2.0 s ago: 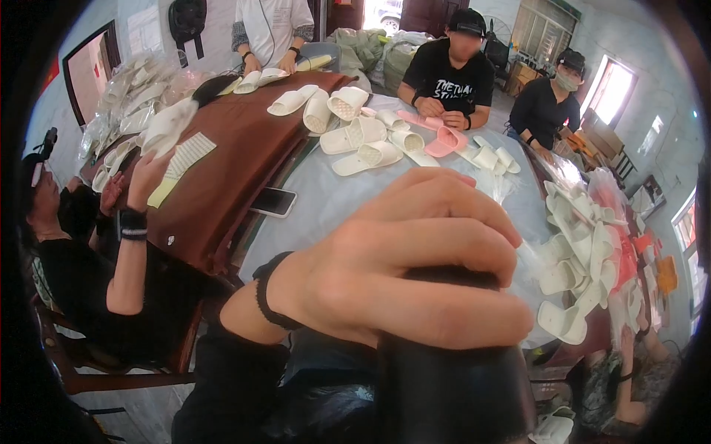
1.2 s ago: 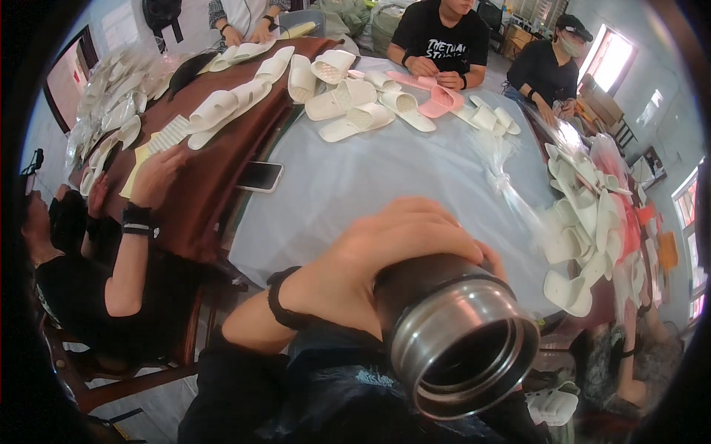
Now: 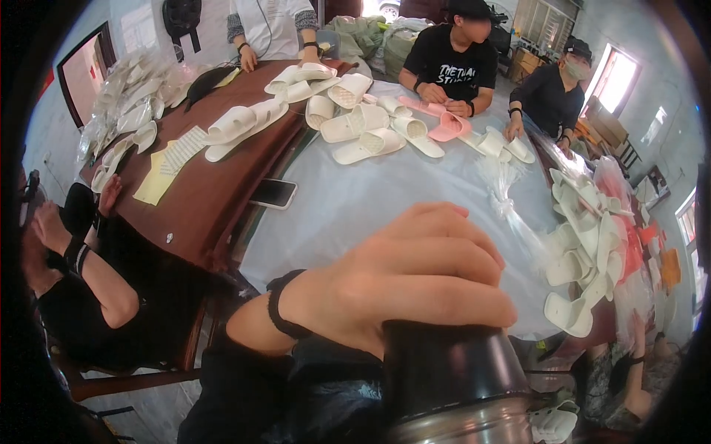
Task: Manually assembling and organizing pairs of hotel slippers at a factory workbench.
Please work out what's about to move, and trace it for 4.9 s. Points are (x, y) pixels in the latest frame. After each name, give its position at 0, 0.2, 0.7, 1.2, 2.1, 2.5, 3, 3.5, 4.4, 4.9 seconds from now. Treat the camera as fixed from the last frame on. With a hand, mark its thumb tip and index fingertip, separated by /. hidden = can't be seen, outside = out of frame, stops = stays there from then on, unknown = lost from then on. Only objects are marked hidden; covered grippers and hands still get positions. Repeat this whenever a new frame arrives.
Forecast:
black steel thermos: (453, 377) (453, 378) (450, 381) (432, 380) (411, 326) (407, 341) (433, 356) (455, 370) (477, 383) (487, 376)
black thermos lid: hidden hidden hidden hidden (474, 308) (444, 337) (466, 363) (488, 368) (499, 392) (501, 383)
left hand: (468, 340)/(500, 322) (468, 334)/(506, 320) (471, 340)/(515, 324) (465, 341)/(505, 322) (402, 358)/(425, 306) (405, 366)/(426, 323) (425, 378)/(452, 345) (435, 397)/(465, 376) (460, 393)/(489, 369) (464, 380)/(493, 363)
right hand: (491, 304)/(471, 265) (489, 305)/(471, 266) (487, 303)/(469, 264) (483, 297)/(464, 259) (480, 350)/(477, 277) (443, 362)/(432, 327) (465, 387)/(462, 349) (469, 385)/(496, 347) (486, 398)/(510, 381) (489, 386)/(511, 372)

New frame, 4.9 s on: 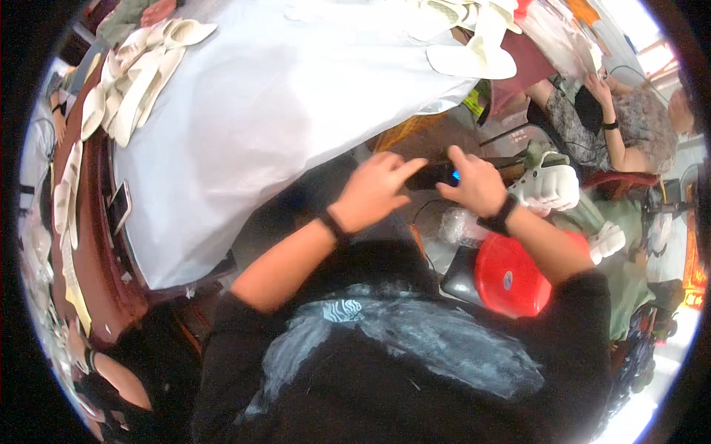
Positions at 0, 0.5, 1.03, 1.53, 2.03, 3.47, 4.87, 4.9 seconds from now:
cream slide slipper: (136, 102) (136, 102) (136, 102) (136, 102) (136, 102) (142, 80) (103, 140) (107, 140)
left hand: (406, 198)/(420, 159) (217, 182)/(217, 176) (234, 197)/(231, 191) (234, 196)/(231, 189) (232, 202)/(230, 196) (146, 116)/(133, 100) (90, 168)/(98, 155) (94, 164)/(103, 150)

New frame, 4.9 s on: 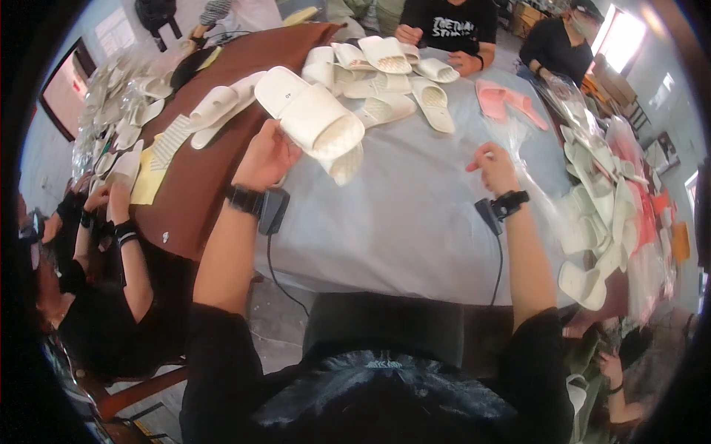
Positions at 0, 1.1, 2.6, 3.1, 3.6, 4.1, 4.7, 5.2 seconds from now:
cream slide slipper: (310, 112) (363, 242) (433, 232) (445, 231) stops
cream slide slipper: (343, 164) (404, 226) (393, 204) (399, 209) (400, 220) stops
thin clear plastic tie: hidden hidden hidden (468, 299) (430, 300) (412, 291) (424, 285) (422, 275)
left hand: (285, 119)/(302, 118) (340, 225)/(356, 208) (370, 253)/(377, 225) (399, 275)/(408, 251) (390, 277)/(394, 263) (379, 279)/(381, 266) (390, 282)/(394, 269) (391, 281)/(394, 268)
right hand: (479, 157)/(480, 160) (471, 270)/(473, 271) (453, 250)/(458, 248) (473, 294)/(480, 294) (442, 315)/(448, 315) (446, 302)/(451, 302) (458, 301)/(465, 301) (448, 276)/(453, 275)

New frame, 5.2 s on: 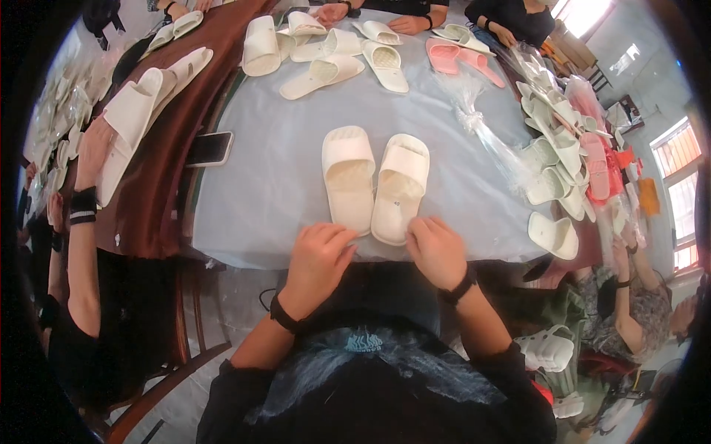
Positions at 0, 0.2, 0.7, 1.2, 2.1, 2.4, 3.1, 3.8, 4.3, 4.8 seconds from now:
thin clear plastic tie: (383, 238) (376, 199) hidden hidden hidden hidden (376, 116) (365, 127) stops
left hand: (351, 248)/(352, 234) (324, 208)/(322, 194) (346, 130)/(334, 125) (334, 133)/(330, 131) (361, 122)/(370, 116) (387, 125)/(396, 127) (366, 117)/(366, 116) (347, 119)/(354, 118) (352, 120)/(360, 119) (356, 124)/(362, 125)
right hand: (412, 235)/(417, 234) (405, 212)/(409, 210) (403, 202)/(404, 198) (394, 204)/(395, 199) (398, 198)/(399, 195) (395, 199)/(396, 196) (384, 118)/(385, 114) (372, 127)/(371, 131) stops

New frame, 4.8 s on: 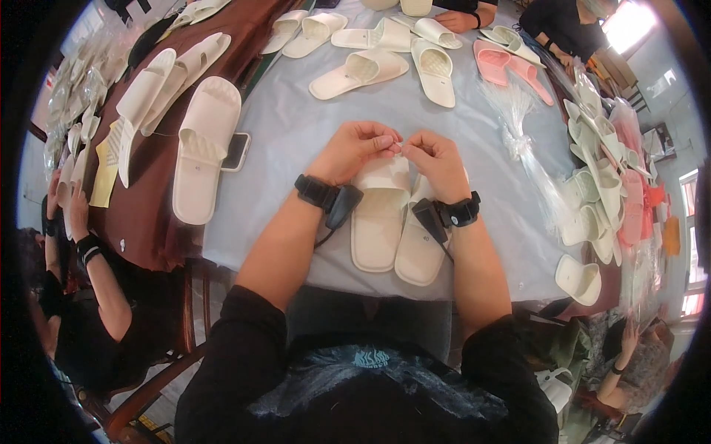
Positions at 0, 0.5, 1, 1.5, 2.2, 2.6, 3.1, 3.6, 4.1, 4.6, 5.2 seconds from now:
cream slide slipper: (420, 239) (420, 239) (420, 239) (420, 239) (420, 239) (420, 239) (444, 184) (640, 167) hidden hidden hidden
cream slide slipper: (379, 214) (379, 214) (379, 214) (379, 214) (379, 214) (379, 214) (387, 196) (601, 187) hidden hidden hidden
left hand: (389, 137)/(396, 138) (399, 145)/(402, 147) (402, 144)/(405, 146) (402, 143)/(403, 145) (400, 145)/(402, 146) (338, 95)/(344, 95) (251, 234)/(251, 216) (330, 247)/(328, 245) (355, 256)/(360, 252) (285, 243)/(287, 229) (193, 135)/(184, 92)
right hand: (405, 149)/(405, 153) (406, 151)/(407, 157) (412, 147)/(418, 152) (408, 149)/(414, 153) (407, 149)/(413, 154) (449, 154)/(452, 143) (385, 220)/(408, 176) (619, 157)/(646, 164) (583, 179)/(594, 160) (371, 267)/(365, 269) (405, 267)/(400, 272)

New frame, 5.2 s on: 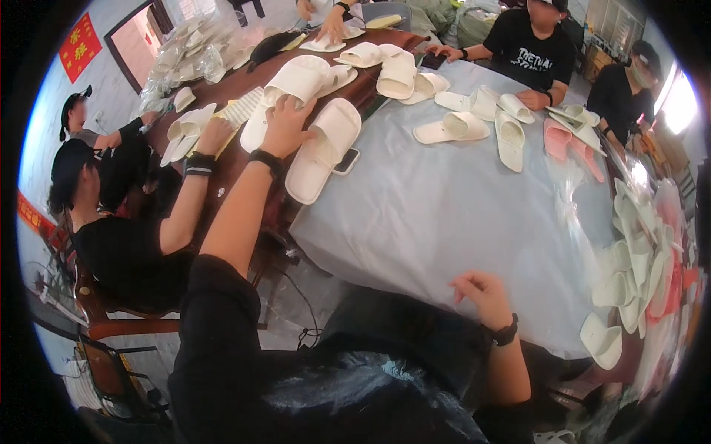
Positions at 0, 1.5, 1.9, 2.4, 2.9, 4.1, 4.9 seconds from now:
large cream slide slipper: (284, 95) (432, 229) (436, 235) stops
thin clear plastic tie: hidden hidden (405, 318) (426, 318) (424, 307) (450, 264) (455, 238)
left hand: (312, 136)/(314, 100) (444, 219)/(461, 185) (428, 192)/(436, 166) (402, 329)/(420, 312) (413, 285)/(412, 281) (432, 247)/(432, 244) (416, 178)/(413, 172)
right hand: (459, 282)/(453, 286) (503, 317)/(514, 314) (438, 340)/(449, 337) (422, 324)/(432, 321) (440, 330)/(448, 326) (463, 285)/(469, 281) (470, 256)/(473, 256)

